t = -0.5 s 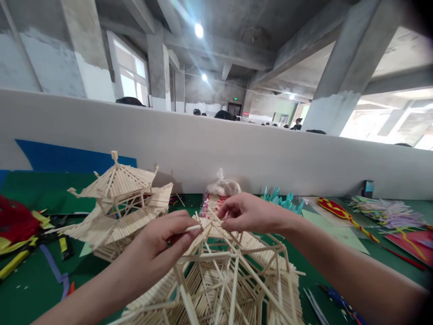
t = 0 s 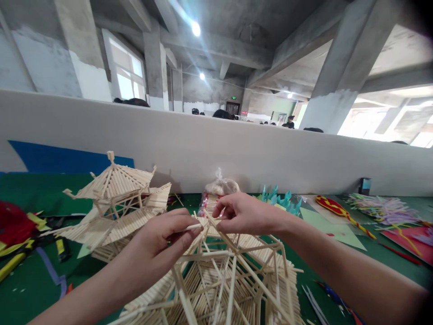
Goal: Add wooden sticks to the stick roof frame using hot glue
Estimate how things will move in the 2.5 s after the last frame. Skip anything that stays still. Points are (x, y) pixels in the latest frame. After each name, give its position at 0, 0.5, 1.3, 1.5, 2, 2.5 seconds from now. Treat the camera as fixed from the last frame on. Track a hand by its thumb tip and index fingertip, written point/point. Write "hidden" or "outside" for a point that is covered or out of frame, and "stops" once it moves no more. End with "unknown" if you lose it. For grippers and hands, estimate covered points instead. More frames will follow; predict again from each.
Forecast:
short wooden stick: (193, 227) (212, 212) (242, 223) (241, 222) (240, 226) (239, 228)
short wooden stick: (219, 218) (240, 201) (277, 219) (277, 220) (274, 221) (277, 224)
left hand: (200, 233)/(205, 242) (211, 223)/(216, 230) (258, 210)/(250, 217) (256, 211)/(249, 216) (252, 218)/(245, 216) (254, 219)/(247, 218)
right hand: (225, 231)/(217, 225) (242, 208)/(236, 203) (274, 217)/(265, 211) (274, 218)/(265, 213) stops

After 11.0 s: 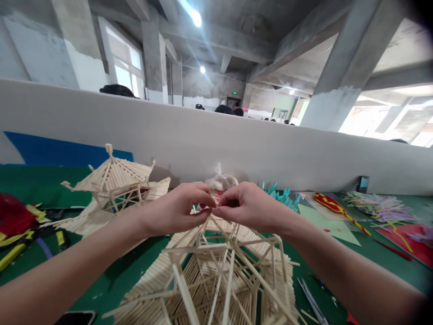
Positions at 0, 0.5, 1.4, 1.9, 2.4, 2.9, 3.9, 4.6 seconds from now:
short wooden stick: (214, 209) (210, 212) (213, 216) stops
left hand: (214, 213)/(219, 217) (201, 194)/(197, 208) (208, 197)/(203, 210) (209, 198)/(203, 212) (208, 199)/(204, 212) (208, 200)/(205, 212) (208, 206)/(210, 209) (206, 208)/(212, 210)
right hand: (218, 213)/(225, 223) (223, 222)/(229, 230) (225, 227)/(234, 228) (226, 228)/(235, 228) (226, 228)/(234, 229) (226, 228)/(233, 232) stops

